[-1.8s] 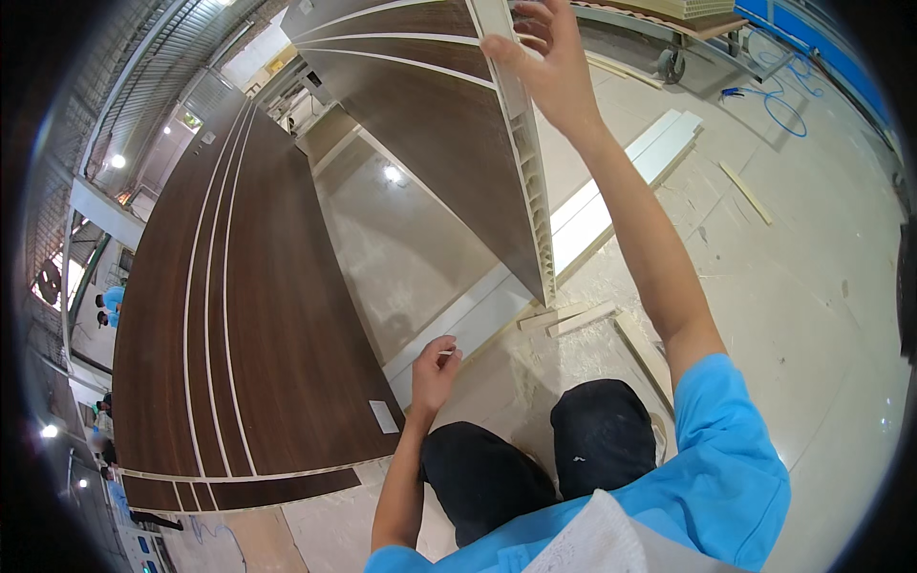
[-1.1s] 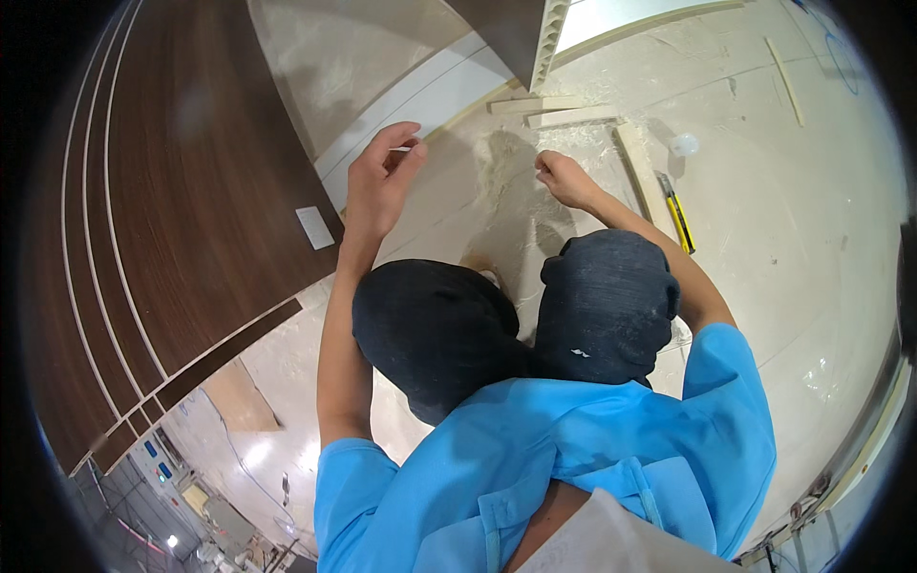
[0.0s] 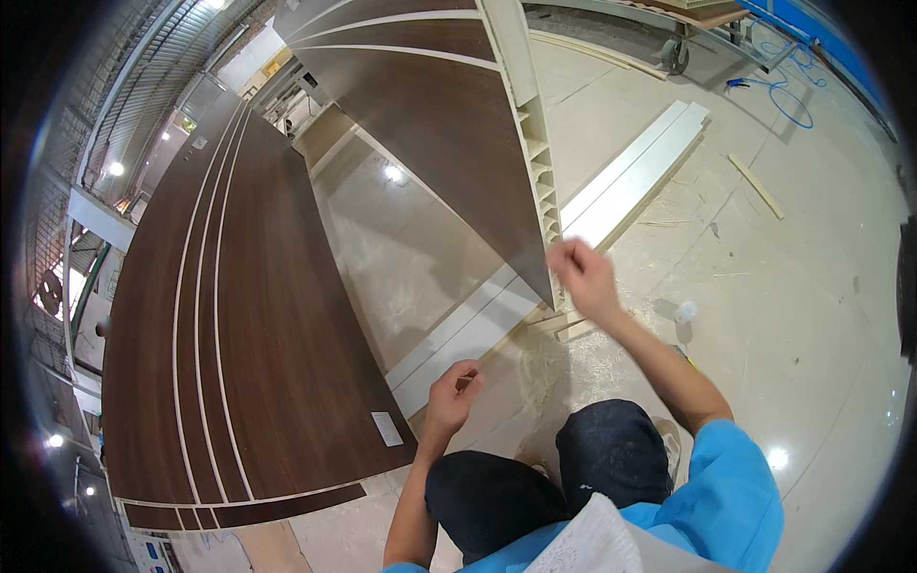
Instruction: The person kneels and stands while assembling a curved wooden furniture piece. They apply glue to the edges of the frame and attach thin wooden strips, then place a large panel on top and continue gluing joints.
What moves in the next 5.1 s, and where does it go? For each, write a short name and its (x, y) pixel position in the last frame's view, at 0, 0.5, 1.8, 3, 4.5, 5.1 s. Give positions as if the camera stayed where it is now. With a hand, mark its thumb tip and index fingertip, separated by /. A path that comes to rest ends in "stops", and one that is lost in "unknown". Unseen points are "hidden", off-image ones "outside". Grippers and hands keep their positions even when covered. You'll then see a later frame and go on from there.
right hand: (553, 257)/(555, 260) (488, 73)/(498, 67) (576, 280)/(573, 273) (533, 328)/(535, 328) outside (544, 398)/(551, 382)

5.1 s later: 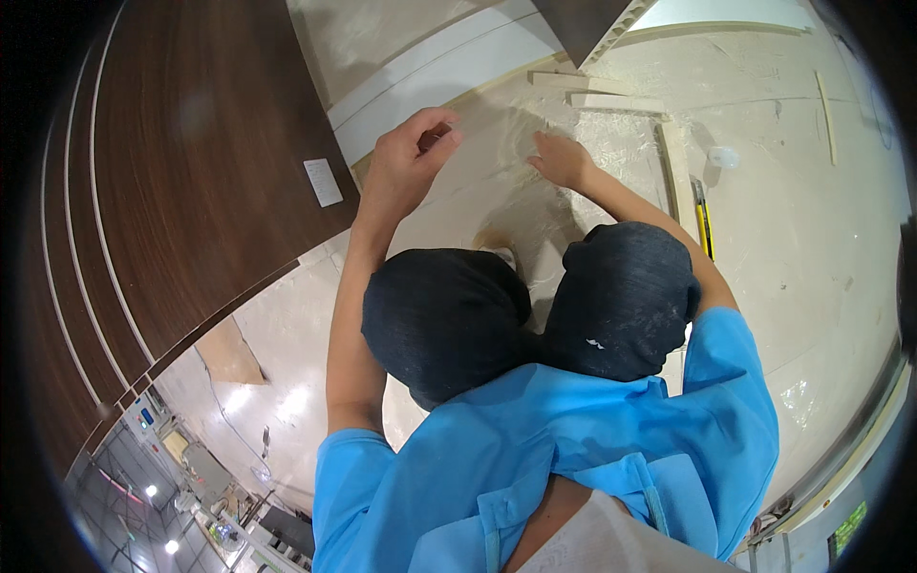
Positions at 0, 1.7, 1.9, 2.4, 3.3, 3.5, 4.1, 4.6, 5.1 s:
small white glue bottle: (724, 156) (724, 156) (724, 156) (724, 156) (724, 156) (724, 156) (824, 62) (723, 153) (720, 150)
left hand: (458, 136)/(453, 122) (457, 129)/(451, 118) (458, 129)/(453, 120) (456, 123)/(454, 113) (444, 123)/(444, 111) (454, 125)/(456, 113) (472, 117)/(474, 110) (501, 151)/(483, 127) (508, 150)/(500, 139)

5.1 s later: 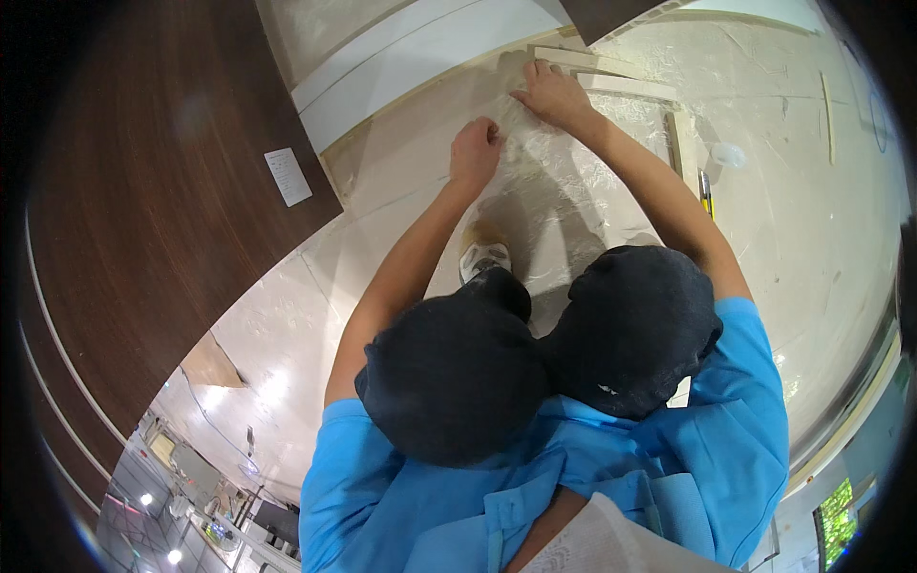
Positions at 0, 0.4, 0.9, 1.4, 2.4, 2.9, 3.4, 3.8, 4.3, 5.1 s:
small white glue bottle: (728, 155) (728, 155) (728, 155) (728, 155) (728, 155) (728, 155) (728, 155) (728, 155) (818, 129) hidden
left hand: (502, 139)/(493, 126) (459, 140)/(456, 135) (471, 46)/(472, 32) (631, 30)/outside (673, 85)/(674, 44) (665, 84)/(666, 41) (601, 59)/(602, 22) (635, 67)/(639, 38) (638, 67)/(632, 35) (665, 97)/(663, 56)
right hand: (515, 97)/(528, 70) (511, 165)/(509, 155) unknown

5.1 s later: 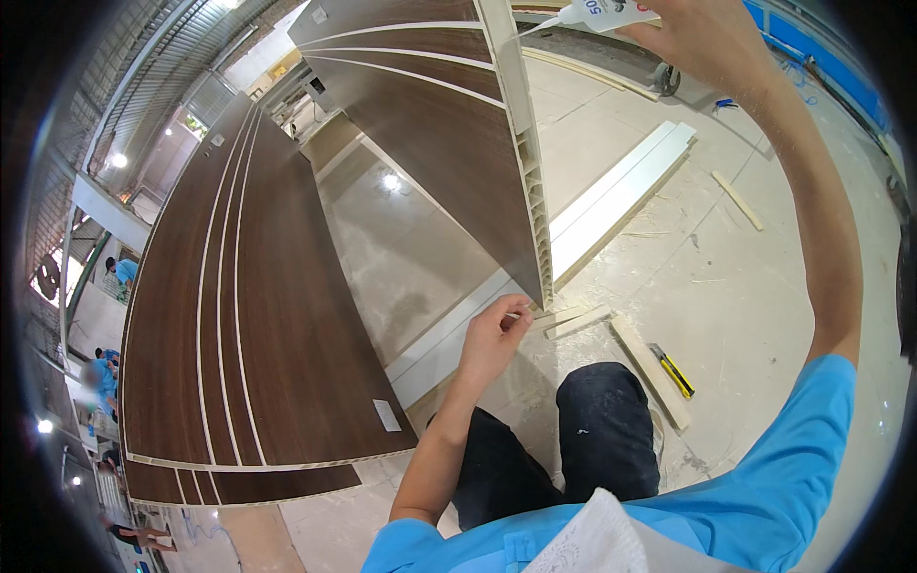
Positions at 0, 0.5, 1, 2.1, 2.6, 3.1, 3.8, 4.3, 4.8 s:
small white glue bottle: (602, 13) (593, 8) (580, 11) (584, 14) (585, 18) (589, 27) (589, 36) hidden hidden
left hand: (529, 318)/(525, 301) (528, 318)/(525, 300) (527, 319)/(523, 302) (527, 321)/(525, 304) (529, 321)/(525, 304) (529, 322)/(525, 307) (529, 325)/(526, 308) (526, 325)/(524, 308) (542, 351)/(542, 337)
right hand: (618, 13)/outside outside outside outside outside (592, 24)/outside (594, 37)/outside (592, 20)/outside (704, 180)/(714, 152)

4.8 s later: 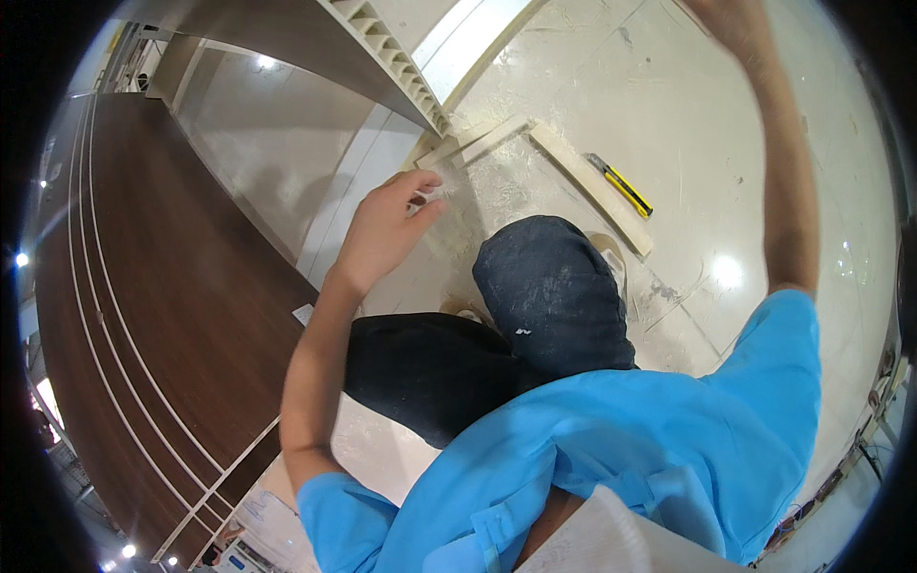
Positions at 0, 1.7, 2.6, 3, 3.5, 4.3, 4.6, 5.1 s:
small white glue bottle: hidden (654, 148) (745, 162) (852, 477) outside hidden hidden hidden
yellow utility knife: (622, 186) (668, 158) (818, 134) hidden hidden hidden hidden hidden
long pale wooden block: (590, 186) (528, 143) (518, 146) outside (236, 530) hidden hidden hidden
short thin wooden strip: (490, 139) (500, 151) (479, 210) (446, 433) (344, 389) outside hidden hidden
left hand: (439, 204)/(436, 183) (532, 210)/(535, 184) (462, 301)/(441, 262) (449, 538)/(443, 485) (327, 513)/(344, 435) unknown
right hand: outside (646, 162)/(677, 152) (732, 167)/(744, 173) (860, 472)/(857, 459) unknown

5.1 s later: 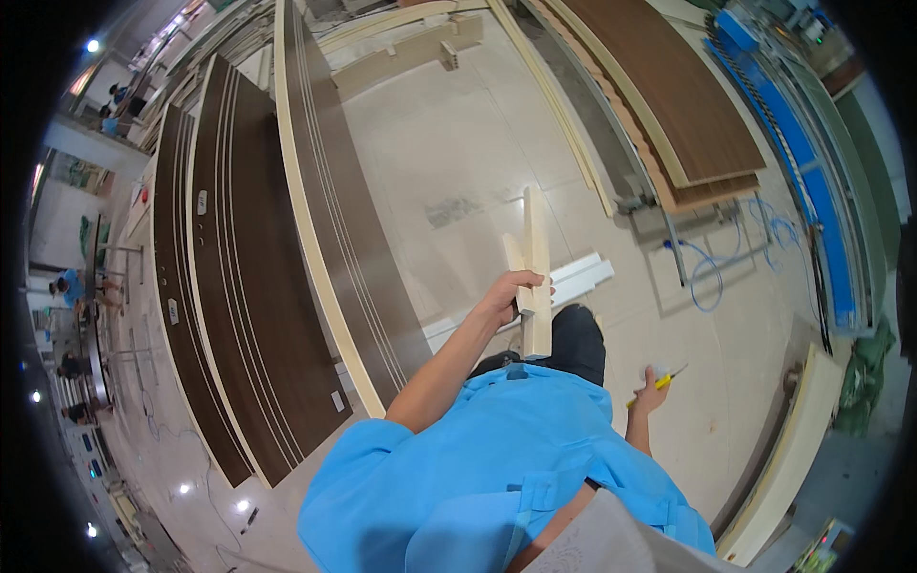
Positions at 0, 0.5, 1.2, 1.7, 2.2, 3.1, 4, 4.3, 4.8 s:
small white glue bottle: (652, 374) (628, 202) (511, 25) outside outside (332, 8) (311, 40) (272, 57) (241, 87)
yellow utility knife: (663, 381) (637, 203) (521, 23) outside outside (333, 4) (312, 35) (274, 51) (241, 82)
long pale wooden block: (537, 275) (460, 161) (404, 73) (374, 17) outside (323, 39) (290, 70) (256, 85) (239, 106)
short thin wooden strip: (474, 286) (451, 167) (395, 76) (364, 22) outside hidden (298, 66) (260, 84) hidden
left hand: (539, 279)/(547, 281) (469, 180)/(459, 176) (413, 74)/(412, 80) (373, 16)/(381, 21) outside (330, 27)/(331, 34) (303, 57)/(298, 68) (268, 76)/(262, 87) (246, 103)/(241, 113)
right hand: (650, 367)/(659, 369) (622, 200)/(633, 201) (505, 24)/(515, 25) outside outside (333, 8)/(333, 9) (311, 41)/(310, 42) (273, 56)/(271, 58) (242, 87)/(240, 90)

